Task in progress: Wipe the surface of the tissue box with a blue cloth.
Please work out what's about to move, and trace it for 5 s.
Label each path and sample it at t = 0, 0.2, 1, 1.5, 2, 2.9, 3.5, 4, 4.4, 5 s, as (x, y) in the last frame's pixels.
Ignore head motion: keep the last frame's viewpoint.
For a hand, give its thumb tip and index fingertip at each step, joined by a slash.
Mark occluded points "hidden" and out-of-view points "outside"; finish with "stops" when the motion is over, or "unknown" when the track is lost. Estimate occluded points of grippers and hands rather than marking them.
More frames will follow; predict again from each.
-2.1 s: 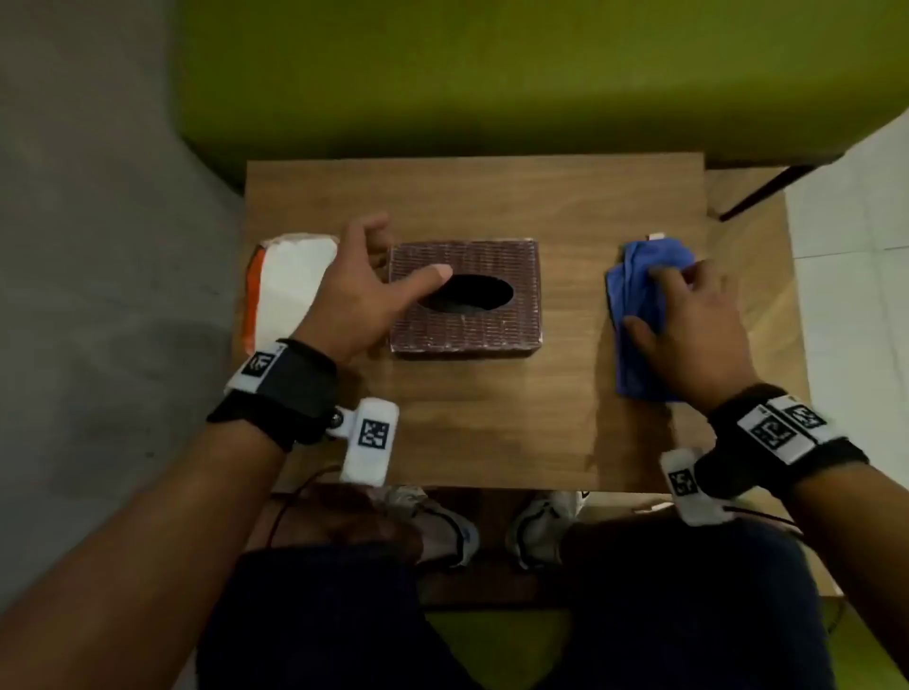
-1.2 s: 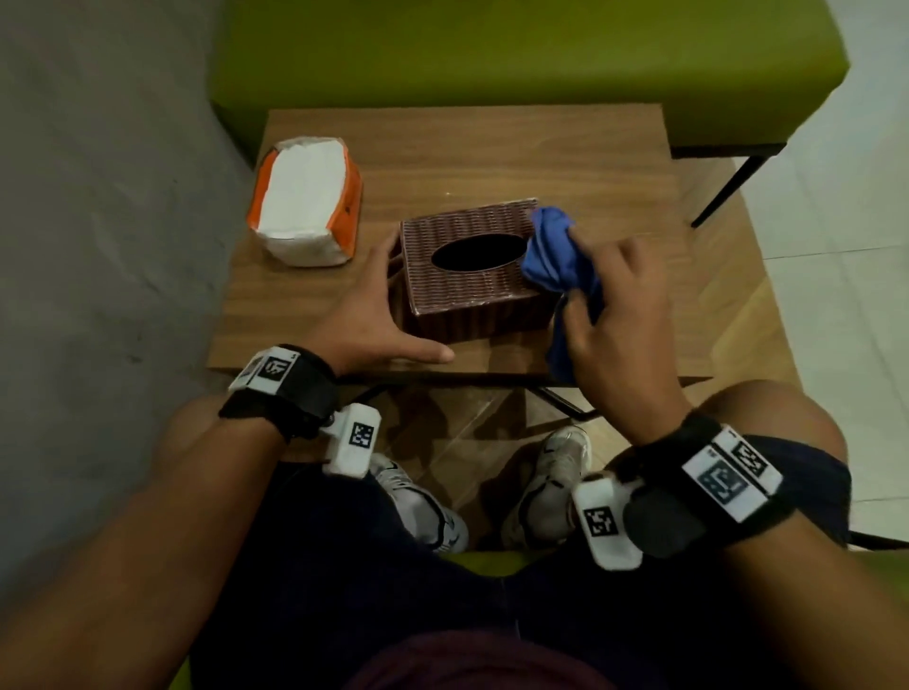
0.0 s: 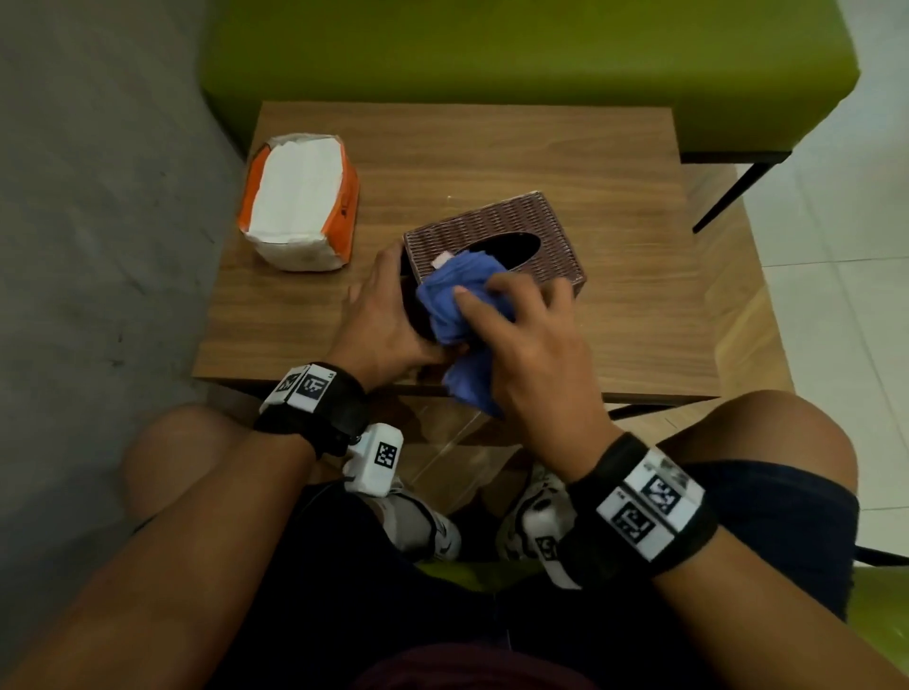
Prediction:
brown woven tissue box: (491, 260) (484, 265) (489, 259) (465, 250) (468, 259) (470, 255) (478, 246) (498, 252) (487, 238) (491, 235)
blue cloth: (463, 310) (547, 260) (544, 266) (505, 284) (538, 244) (527, 255) (529, 255) (615, 261) (533, 241) (540, 233)
left hand: (467, 339)/(416, 252) (472, 347)/(416, 245) (457, 335)/(426, 219) (460, 322)/(473, 255) (440, 312)/(469, 262) (450, 311)/(482, 252) (483, 334)/(491, 233) (459, 318)/(479, 266) (478, 338)/(460, 258) (479, 326)/(461, 259)
right hand: (498, 339)/(472, 294) (571, 307)/(555, 253) (576, 296)/(551, 262) (534, 314)/(508, 280) (567, 271)/(542, 240) (562, 270)/(532, 248) (555, 279)/(536, 245) (639, 252)/(629, 197) (559, 270)/(541, 232) (560, 262)/(543, 226)

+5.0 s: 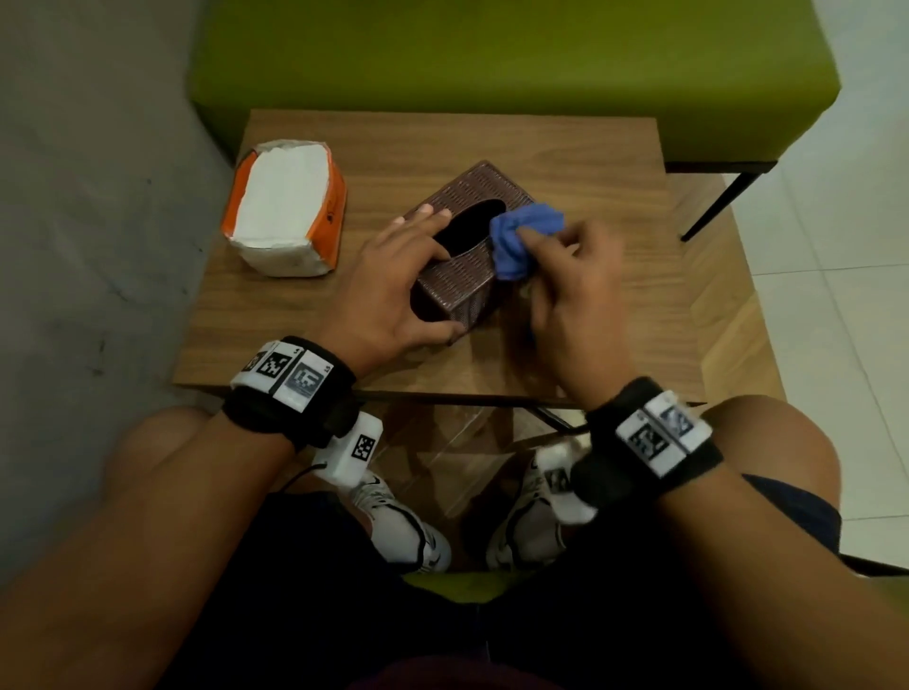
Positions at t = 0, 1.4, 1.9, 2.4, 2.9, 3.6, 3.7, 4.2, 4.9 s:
blue cloth: (521, 240) (511, 252) (477, 297) (527, 251) (512, 283) (536, 251) (529, 254) (475, 292) (499, 302)
left hand: (462, 333)/(444, 266) (461, 316)/(415, 206) (461, 316)/(417, 210) (459, 319)/(425, 204) (432, 322)/(438, 202) (449, 308)/(462, 202) (472, 329)/(452, 207) (467, 319)/(455, 223) (462, 326)/(467, 235)
right hand: (542, 269)/(525, 233) (530, 275)/(507, 243) (507, 297)/(478, 270) (547, 267)/(528, 240) (534, 297)/(515, 276) (572, 270)/(543, 229) (564, 276)/(540, 238) (499, 326)/(474, 289) (523, 299)/(497, 273)

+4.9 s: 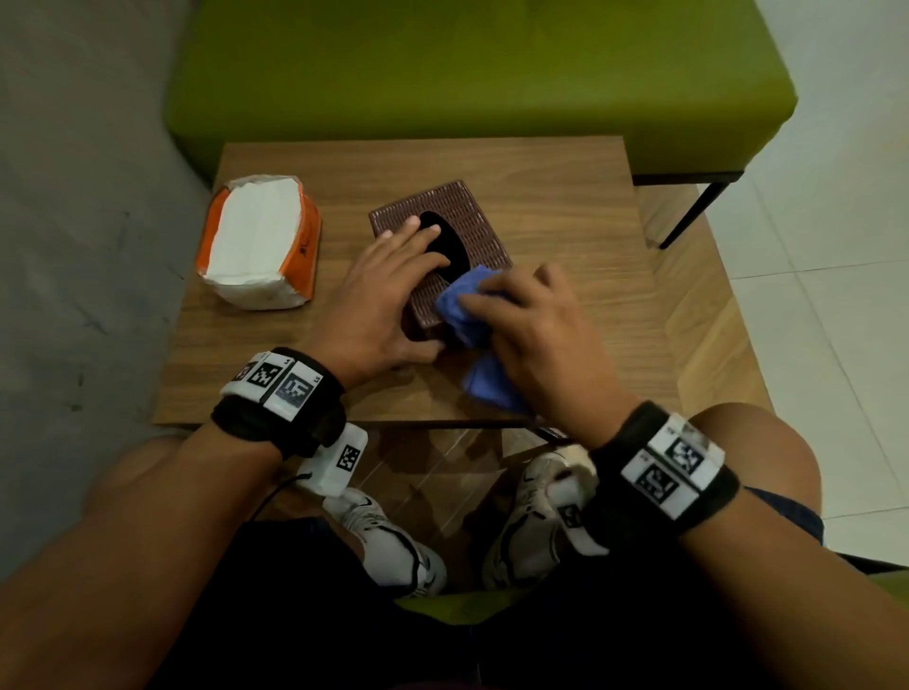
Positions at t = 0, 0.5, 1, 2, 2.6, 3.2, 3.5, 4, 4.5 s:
brown woven tissue box: (443, 256) (461, 259) (471, 263) (470, 272) (469, 269) (486, 276) (490, 278) (471, 290) (497, 274)
blue cloth: (474, 324) (475, 320) (479, 334) (510, 255) (496, 293) (424, 322) (406, 318) (487, 246) (421, 286)
left hand: (441, 347)/(442, 258) (446, 339)/(454, 246) (445, 341)/(454, 296) (440, 342)/(461, 276) (465, 358)/(389, 264) (460, 347)/(409, 265) (455, 348)/(410, 269) (463, 363)/(407, 268) (469, 354)/(412, 268)
right hand: (497, 320)/(471, 296) (500, 337)/(475, 318) (502, 328)/(476, 327) (537, 263)/(515, 252) (522, 311)/(499, 290) (454, 329)/(429, 306) (425, 340)/(410, 320) (491, 257)/(485, 235) (439, 294)/(424, 286)

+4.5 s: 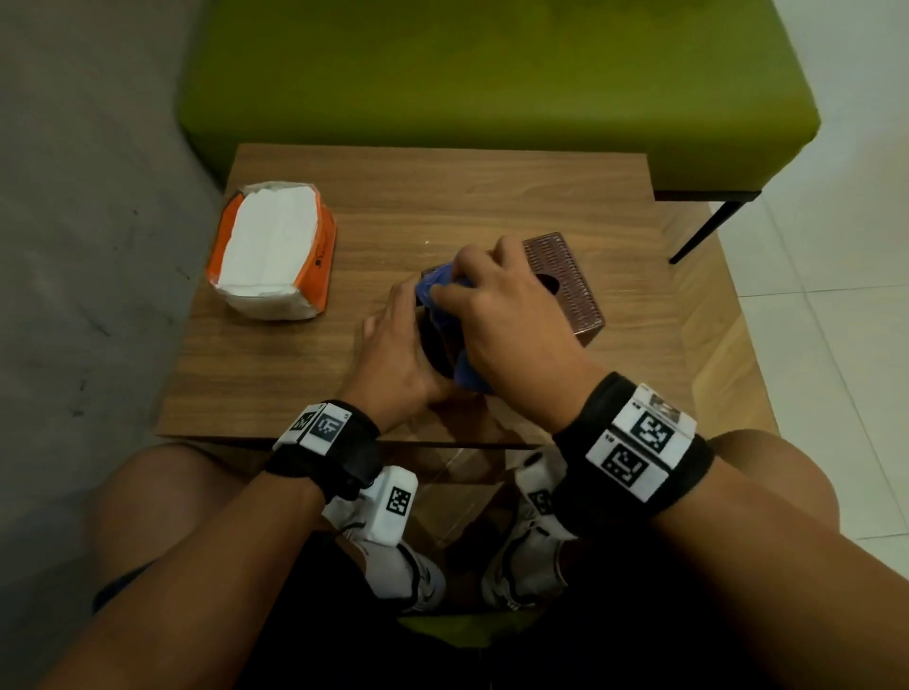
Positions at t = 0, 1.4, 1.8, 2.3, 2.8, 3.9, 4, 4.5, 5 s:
brown woven tissue box: (521, 296) (506, 303) (504, 309) (505, 308) (508, 309) (531, 310) (517, 308) (501, 317) (510, 301)
blue cloth: (443, 306) (575, 294) (558, 333) (563, 339) (493, 366) (437, 317) (452, 352) (549, 276) (620, 343)
left hand: (489, 378)/(431, 284) (491, 380)/(437, 270) (485, 388)/(433, 278) (485, 388)/(433, 280) (489, 388)/(436, 280) (478, 363)/(438, 284) (472, 365)/(435, 280) (485, 395)/(438, 284) (484, 363)/(435, 267)
right hand: (462, 315)/(446, 305) (598, 292)/(579, 287) (572, 347)/(557, 338) (583, 341)/(566, 337) (508, 368)/(496, 364) (450, 319)/(442, 302) (462, 366)/(452, 341) (551, 291)/(549, 259) (644, 313)/(628, 268)

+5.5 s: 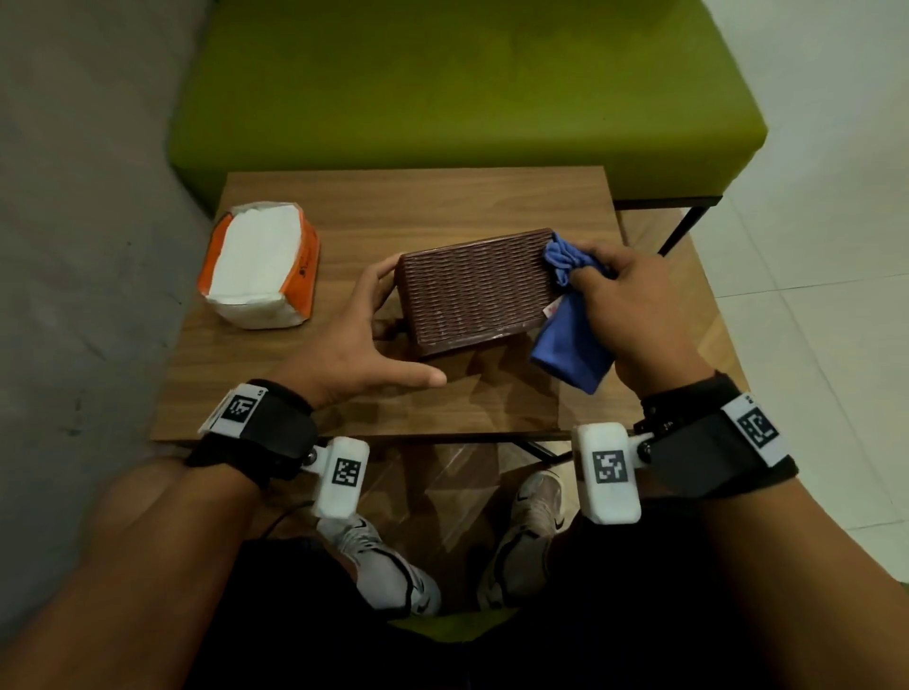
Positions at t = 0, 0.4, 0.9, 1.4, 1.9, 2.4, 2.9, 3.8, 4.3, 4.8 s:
blue cloth: (571, 316) (566, 315) (491, 304) (554, 315) (469, 340) (417, 360) (512, 294) (504, 350) (577, 300) (571, 336)
left hand: (437, 379)/(410, 259) (428, 368)/(406, 268) (431, 371)/(408, 274) (425, 375)/(407, 281) (437, 367)/(415, 287) (425, 356)/(402, 299) (438, 371)/(409, 284) (443, 371)/(415, 283) (442, 372)/(412, 283) (458, 368)/(427, 263)
right hand: (578, 272)/(550, 246) (578, 269)/(550, 241) (502, 337)/(489, 296) (578, 342)/(572, 293) (473, 375)/(464, 336) (439, 364)/(423, 330) (537, 288)/(526, 260) (515, 340)/(508, 327) (601, 318)/(583, 289) (590, 300)/(567, 268)

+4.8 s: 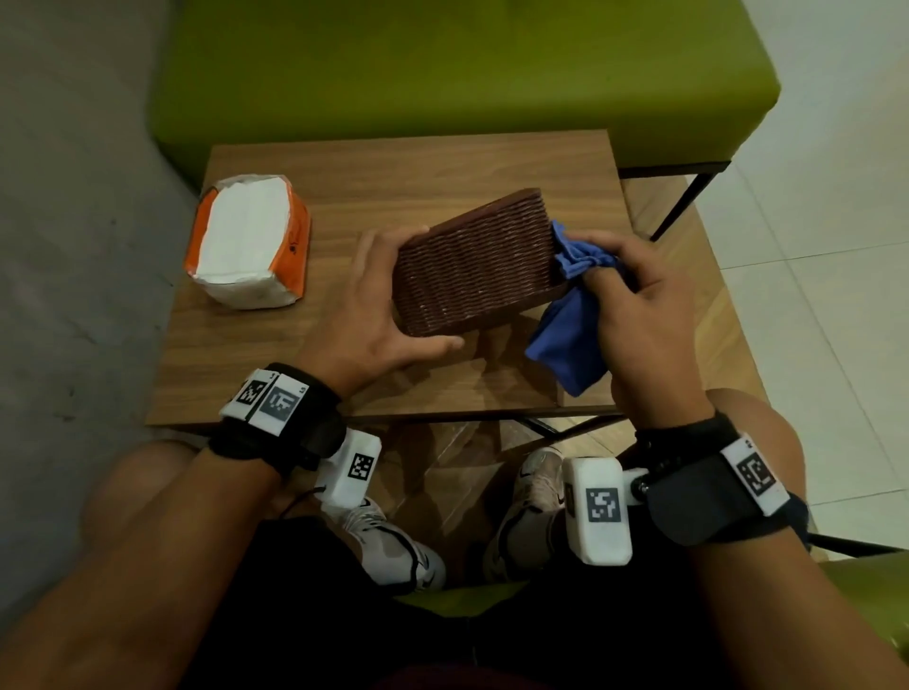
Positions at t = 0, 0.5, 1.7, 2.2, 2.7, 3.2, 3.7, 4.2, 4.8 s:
brown woven tissue box: (476, 266) (474, 245) (480, 250) (468, 249) (454, 258) (464, 247) (467, 253) (466, 247) (442, 248)
blue cloth: (574, 309) (498, 285) (470, 303) (499, 276) (476, 218) (457, 319) (565, 275) (540, 315) (484, 286)
left hand: (456, 345)/(421, 235) (470, 312)/(439, 196) (453, 328)/(426, 230) (450, 330)/(420, 228) (446, 326)/(415, 233) (447, 333)/(416, 241) (453, 333)/(410, 233) (464, 329)/(416, 222) (436, 312)/(410, 208)
right hand: (594, 270)/(569, 236) (522, 293)/(498, 245) (485, 336)/(466, 304) (525, 266)/(509, 234) (490, 245)/(475, 221) (483, 303)/(467, 281) (592, 289)/(570, 260) (580, 302)/(564, 259) (511, 314)/(489, 270)

